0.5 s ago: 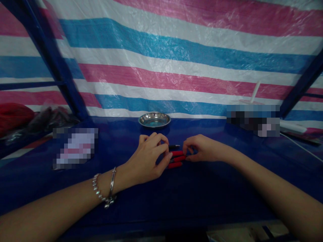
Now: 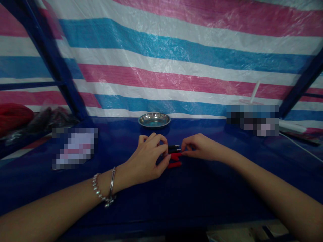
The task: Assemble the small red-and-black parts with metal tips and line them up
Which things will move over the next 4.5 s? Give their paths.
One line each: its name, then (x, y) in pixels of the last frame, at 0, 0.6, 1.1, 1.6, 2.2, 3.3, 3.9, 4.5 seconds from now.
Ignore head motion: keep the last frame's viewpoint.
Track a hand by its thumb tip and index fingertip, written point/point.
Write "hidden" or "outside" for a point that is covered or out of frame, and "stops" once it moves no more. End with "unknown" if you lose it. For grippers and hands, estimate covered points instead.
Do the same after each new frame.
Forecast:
red pen barrel: (175, 155) (175, 155) (175, 155) (174, 151) (172, 144) (172, 142) stops
left hand: (170, 156)/(166, 159) (166, 163)/(165, 162) (169, 159)/(166, 158) (168, 150)/(165, 149) (166, 145)/(165, 147) (163, 140)/(164, 145) stops
right hand: (184, 154)/(183, 154) (184, 156)/(182, 153) (184, 157)/(182, 155) (182, 152)/(180, 151) (180, 143)/(179, 148) (178, 143)/(179, 144) (181, 136)/(183, 148) (180, 140)/(181, 141)

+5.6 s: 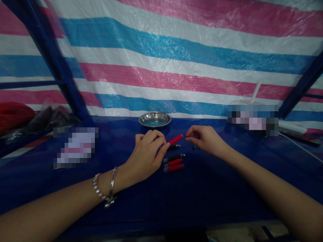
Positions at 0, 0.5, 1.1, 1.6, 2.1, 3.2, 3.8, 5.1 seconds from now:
red pen barrel: (175, 141) (175, 141) (175, 141) (175, 141) (173, 140) (173, 152) (171, 159) (171, 159)
black pen barrel: (174, 157) (174, 157) (174, 157) (174, 157) (174, 157) (177, 141) (174, 144) (173, 142)
left hand: (168, 145)/(168, 148) (168, 146)/(168, 148) (168, 146)/(168, 149) (168, 146)/(168, 149) (168, 146)/(167, 149) (168, 153)/(165, 156) (168, 146)/(166, 141) (165, 142)/(164, 146)
right hand: (187, 139)/(187, 138) (189, 141)/(190, 140) (189, 144)/(189, 144) (190, 144)/(190, 142) (182, 151)/(181, 147) (188, 142)/(185, 142) (184, 144)/(181, 144) (179, 148)/(179, 144)

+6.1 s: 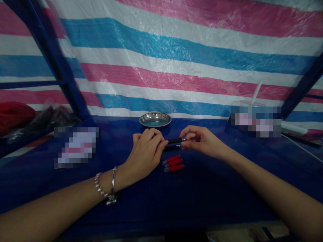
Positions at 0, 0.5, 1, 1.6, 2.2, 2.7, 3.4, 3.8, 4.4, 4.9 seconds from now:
black pen barrel: (174, 141) (174, 142) (173, 142) (172, 144) (171, 154) stops
left hand: (166, 142)/(165, 144) (165, 142)/(165, 147) (163, 138)/(162, 155) (167, 143)/(165, 150) (166, 151)/(161, 154) (166, 150)/(164, 149) (162, 147)/(164, 144) (163, 148)/(163, 147) stops
right hand: (181, 145)/(181, 140) (181, 142)/(183, 138) (183, 142)/(182, 139) (189, 136)/(185, 135) (189, 139)/(185, 139) (190, 143)/(187, 143) (190, 146)/(189, 145) (190, 146)/(189, 145) (193, 145)/(190, 146) (190, 143)/(190, 141)

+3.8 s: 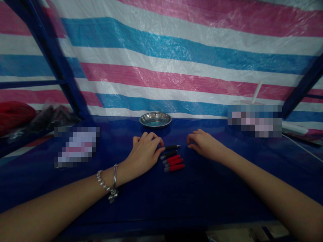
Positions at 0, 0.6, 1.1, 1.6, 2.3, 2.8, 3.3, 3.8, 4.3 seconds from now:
black pen barrel: (171, 147) (172, 149) (171, 149) (173, 144) (174, 143) stops
right hand: (190, 146)/(189, 145) (194, 145)/(190, 146) (190, 143)/(190, 141) (181, 142)/(180, 146) (180, 144)/(184, 148) (182, 139)/(183, 145) (183, 138)/(183, 144) (182, 139)/(183, 142) (182, 137)/(184, 145)

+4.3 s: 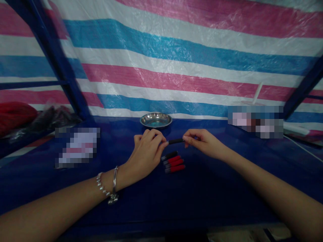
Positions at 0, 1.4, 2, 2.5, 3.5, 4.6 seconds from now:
red pen barrel: (173, 159) (173, 159) (178, 159) (178, 158) (174, 142) (173, 143)
black pen barrel: (175, 141) (171, 151) stops
left hand: (166, 143)/(166, 144) (164, 148)/(163, 148) (178, 171)/(174, 167) (175, 176)/(172, 172) (169, 146)/(168, 146) (169, 147)/(168, 147)
right hand: (183, 138)/(185, 146) (193, 147)/(192, 146) (191, 148)/(193, 147) (192, 148)/(192, 147) (183, 139)/(182, 138) (181, 141)/(181, 142)

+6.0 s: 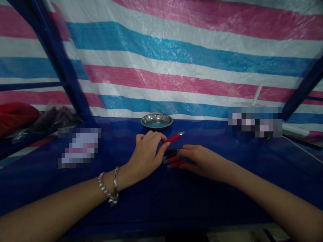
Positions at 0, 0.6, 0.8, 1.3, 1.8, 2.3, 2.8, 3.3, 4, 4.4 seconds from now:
right hand: (181, 166)/(177, 162) (179, 161)/(186, 165) (182, 159)/(175, 157) (185, 142)/(185, 134) (184, 145)/(182, 141) (183, 145)/(184, 144) (184, 143)/(184, 140) (185, 143)/(182, 139) (187, 142)/(186, 143) (187, 141)/(188, 143)

